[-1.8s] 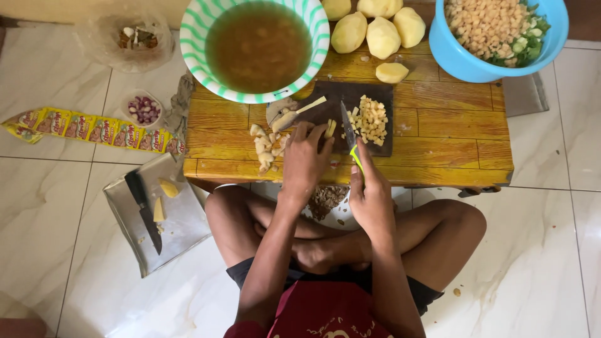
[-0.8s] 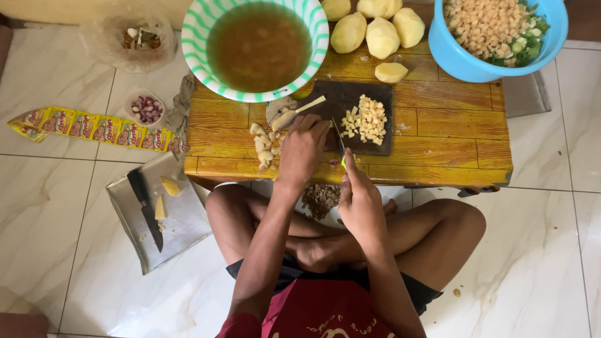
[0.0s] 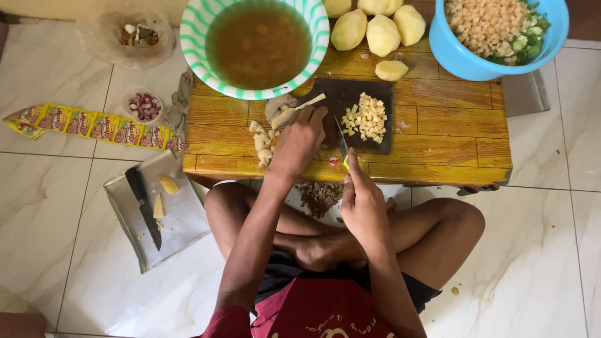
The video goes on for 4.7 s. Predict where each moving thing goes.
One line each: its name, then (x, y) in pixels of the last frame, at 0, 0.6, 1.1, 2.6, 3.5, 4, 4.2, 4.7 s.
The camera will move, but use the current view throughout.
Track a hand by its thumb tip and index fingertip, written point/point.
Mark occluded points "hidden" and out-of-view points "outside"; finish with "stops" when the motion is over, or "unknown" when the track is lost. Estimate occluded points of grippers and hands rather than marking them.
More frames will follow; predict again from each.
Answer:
left hand: (319, 126)/(325, 113) (321, 124)/(325, 113) (313, 116)/(318, 100) (328, 129)/(331, 123) stops
right hand: (349, 180)/(350, 150) (345, 171)/(346, 141) (339, 170)/(338, 141) (346, 189)/(344, 150) (341, 191)/(340, 146) (340, 192)/(339, 155) (341, 191)/(341, 153) (340, 187)/(340, 149)

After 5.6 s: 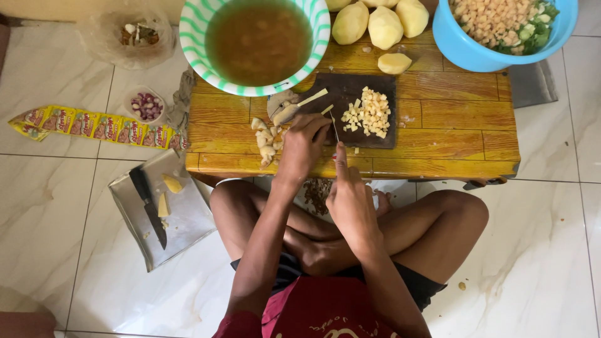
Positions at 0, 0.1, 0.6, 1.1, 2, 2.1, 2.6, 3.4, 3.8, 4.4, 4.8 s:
small knife with lime-green handle: (338, 142) (338, 140) (338, 148) (346, 146) (347, 145) (346, 146) (352, 146) (336, 138) (340, 134) (330, 132) (333, 140)
thin potato strip: (327, 109) (327, 109) (327, 109) (327, 109) (327, 109) (327, 109) (330, 116) (325, 121) stops
left hand: (328, 127)/(331, 122) (326, 126)/(328, 121) (327, 126)/(326, 122) (328, 126)/(326, 123) (325, 125)/(328, 119) (322, 122)/(327, 111) (328, 117)/(327, 115) (326, 124)/(325, 122) (324, 126)/(322, 121) stops
right hand: (342, 186)/(342, 144) (343, 184)/(344, 143) (341, 192)/(341, 151) (348, 192)/(350, 148) (349, 188)/(353, 149) (349, 187)/(352, 151) (357, 182)/(358, 149) (342, 180)/(341, 141) (343, 176)/(344, 138) (335, 175)/(334, 134) (340, 180)/(338, 142)

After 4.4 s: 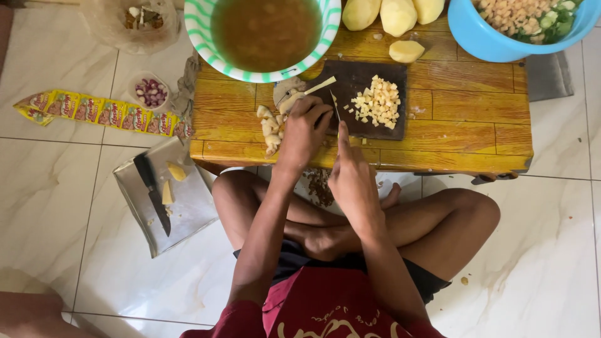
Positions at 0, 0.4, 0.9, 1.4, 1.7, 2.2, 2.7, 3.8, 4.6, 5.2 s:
small knife with lime-green handle: (339, 120) (342, 128) (338, 120) (336, 128) (335, 124) (329, 128) (356, 125) (349, 122) (343, 117) (341, 125)
long potato strip: (320, 86) (320, 86) (320, 86) (320, 86) (320, 86) (320, 86) (331, 86) (338, 105) hidden hidden
left hand: (331, 112)/(330, 108) (325, 112)/(326, 110) (326, 113)/(324, 109) (325, 113)/(325, 110) (325, 113)/(325, 109) (306, 103)/(311, 83) (328, 89)/(329, 86) (329, 107)/(336, 105) (331, 109)/(336, 107) (332, 110)/(331, 108)
right hand: (343, 164)/(343, 123) (348, 169)/(347, 131) (341, 164)/(340, 122) (343, 174)/(340, 135) (340, 171)/(337, 126) (335, 172)/(333, 130) (358, 164)/(361, 130) (353, 163)/(352, 130) (345, 165)/(346, 122) (347, 169)/(344, 131)

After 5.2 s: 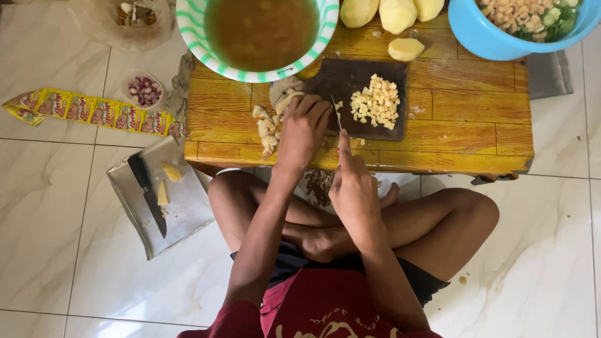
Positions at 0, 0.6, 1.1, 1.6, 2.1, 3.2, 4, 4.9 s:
small knife with lime-green handle: (340, 127) (338, 127) (341, 113) (340, 126) (340, 111) (337, 122) (341, 114) (334, 114)
long potato strip: hidden hidden hidden hidden (325, 111) (328, 109) (320, 100) hidden
left hand: (331, 110)/(329, 108) (324, 112)/(325, 108) (325, 110)/(327, 107) (328, 112)/(326, 108) (327, 113)/(323, 103) (324, 110)/(321, 109) (316, 107)/(320, 99) (310, 108)/(320, 98)
right hand: (346, 171)/(343, 133) (344, 168)/(342, 132) (343, 158)/(343, 117) (345, 167)/(343, 131) (343, 155)/(344, 113) (341, 172)/(340, 126) (343, 160)/(345, 116) (336, 159)/(336, 116)

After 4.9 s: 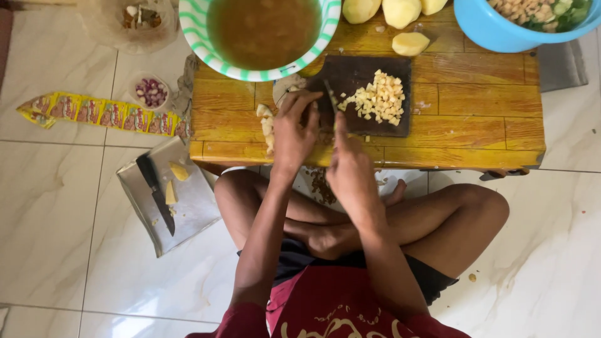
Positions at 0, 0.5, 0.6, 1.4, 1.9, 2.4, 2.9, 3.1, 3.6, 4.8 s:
small knife with lime-green handle: (336, 111) (367, 124) (376, 137) (398, 123) (386, 126) (375, 135) (369, 124) (345, 108) (324, 102) (324, 102)
left hand: (312, 105)/(322, 95) (336, 127)/(369, 117) (345, 134)/(367, 117) (368, 144)/(358, 130) (362, 144)/(356, 142) (331, 102)/(333, 86) (328, 105)/(335, 84) (313, 97)/(320, 75) (381, 78)/(362, 59) (377, 59)/(370, 51)
right hand: (339, 157)/(338, 113) (375, 157)/(367, 131) (381, 167)/(372, 140) (406, 143)/(405, 116) (392, 145)/(390, 119) (384, 159)/(378, 133) (379, 147)/(375, 121) (349, 144)/(343, 115) (388, 114)/(420, 74) (351, 105)/(353, 96)

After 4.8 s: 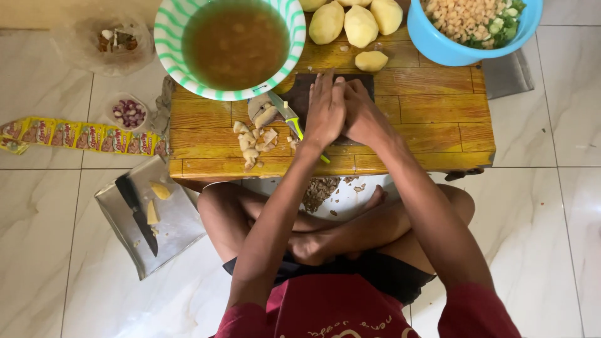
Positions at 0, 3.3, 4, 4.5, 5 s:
left hand: (341, 77)/(336, 70) (348, 93)/(343, 76) (345, 91)/(340, 76) (333, 80)/(331, 69) (327, 80)/(340, 67)

